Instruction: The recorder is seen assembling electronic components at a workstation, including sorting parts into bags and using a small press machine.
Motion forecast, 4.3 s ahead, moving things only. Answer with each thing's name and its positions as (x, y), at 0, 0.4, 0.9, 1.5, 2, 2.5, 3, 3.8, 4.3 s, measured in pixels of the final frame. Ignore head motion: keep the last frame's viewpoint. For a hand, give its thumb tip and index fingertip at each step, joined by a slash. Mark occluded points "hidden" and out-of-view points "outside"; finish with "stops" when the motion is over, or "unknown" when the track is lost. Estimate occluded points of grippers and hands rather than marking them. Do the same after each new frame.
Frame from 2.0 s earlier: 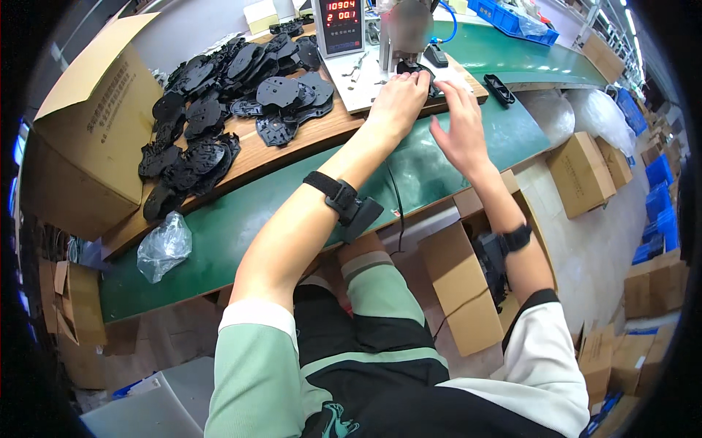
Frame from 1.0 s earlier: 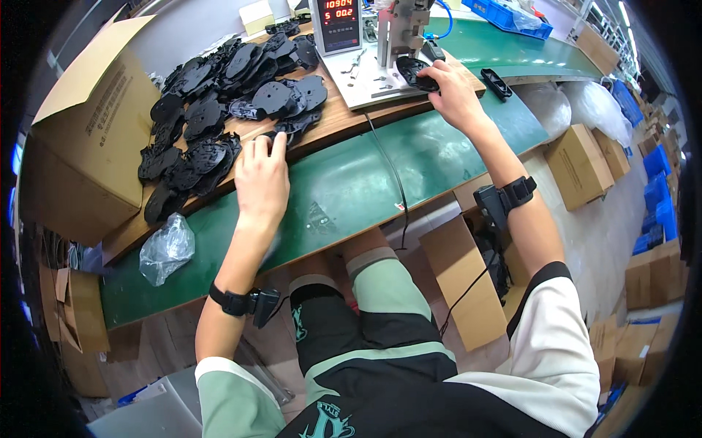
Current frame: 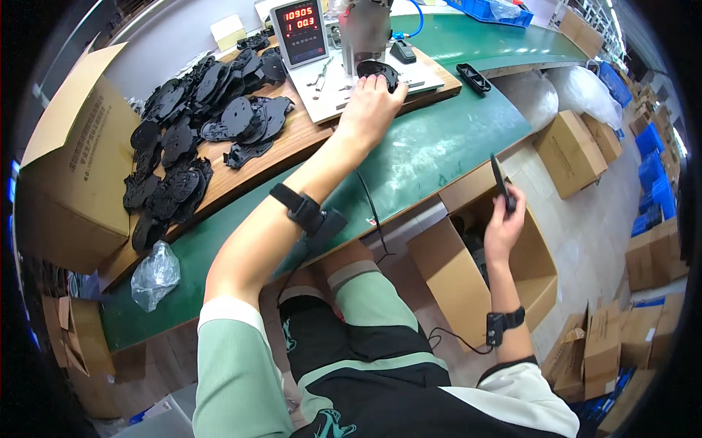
black plastic base plate: (501, 184) (479, 251) (483, 255) hidden hidden hidden hidden hidden hidden
black plastic base plate: (377, 74) (388, 73) (391, 71) (393, 76) (390, 77) (389, 77) (390, 76) (478, 159) (484, 257)
black plastic base plate: (238, 116) (238, 116) (238, 116) (238, 116) (236, 118) (233, 120) (269, 123) (367, 87) (391, 71)
left hand: (385, 100)/(398, 84) (392, 95)/(407, 78) (390, 97)/(405, 79) (385, 98)/(397, 70) (273, 105)/(273, 88) (257, 125)/(246, 113) (287, 135)/(283, 106) (359, 111)/(374, 94) (388, 94)/(399, 83)
right hand: (500, 198)/(505, 189) (484, 260)/(485, 253) (476, 260)/(479, 254) (417, 127)/(419, 88) (406, 93)/(393, 80) (407, 93)/(392, 78) (407, 93)/(391, 78) (482, 178)/(486, 163) (486, 263)/(487, 254)

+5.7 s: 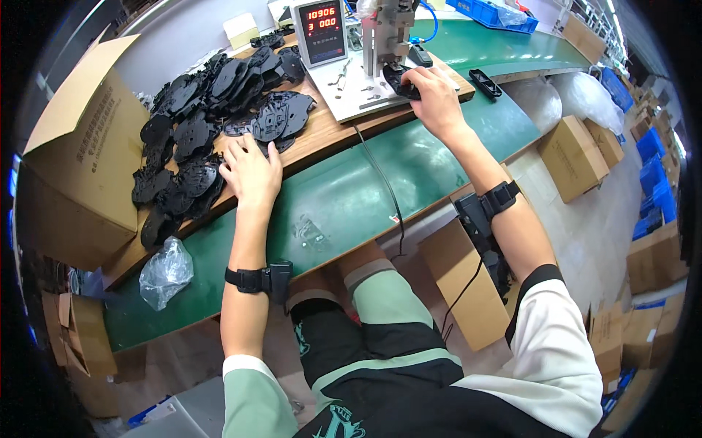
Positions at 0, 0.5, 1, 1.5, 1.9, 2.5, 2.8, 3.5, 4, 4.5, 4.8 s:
black plastic base plate: (401, 80) (405, 80) (405, 78) (504, 210) (506, 228) (509, 230) (511, 233) (489, 261) hidden hidden hidden
black plastic base plate: (248, 149) (259, 139) (287, 115) (298, 122) (401, 80) (406, 76) (407, 79) (403, 77) (401, 76) (404, 81) (405, 82)
left hand: (268, 145)/(246, 131) (260, 130)/(247, 119) (283, 130)/(271, 117) (303, 139)/(295, 113) (393, 102)/(408, 87) (397, 92)/(407, 79) (390, 94)/(401, 79) (399, 96)/(411, 81) (398, 98)/(415, 75) (349, 112)/(350, 74) (296, 142)/(278, 119)
right hand: (416, 97)/(408, 82) (421, 98)/(410, 82) (423, 91)/(412, 79) (509, 227)/(509, 211) (510, 253)/(509, 237) (507, 256)/(509, 242) (507, 261)/(509, 248) (485, 265)/(485, 260) (480, 192)/(486, 166) (418, 97)/(408, 83) (421, 97)/(409, 83)

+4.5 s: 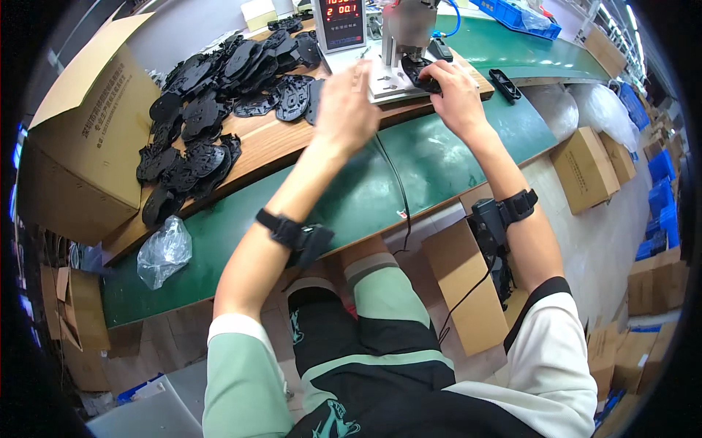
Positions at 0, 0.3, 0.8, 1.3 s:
black plastic base plate: (292, 99) (296, 106) (278, 128) (308, 130)
left hand: (361, 100)/(364, 61) (304, 129)/(287, 104) (297, 139)/(287, 122) (312, 141)/(307, 123)

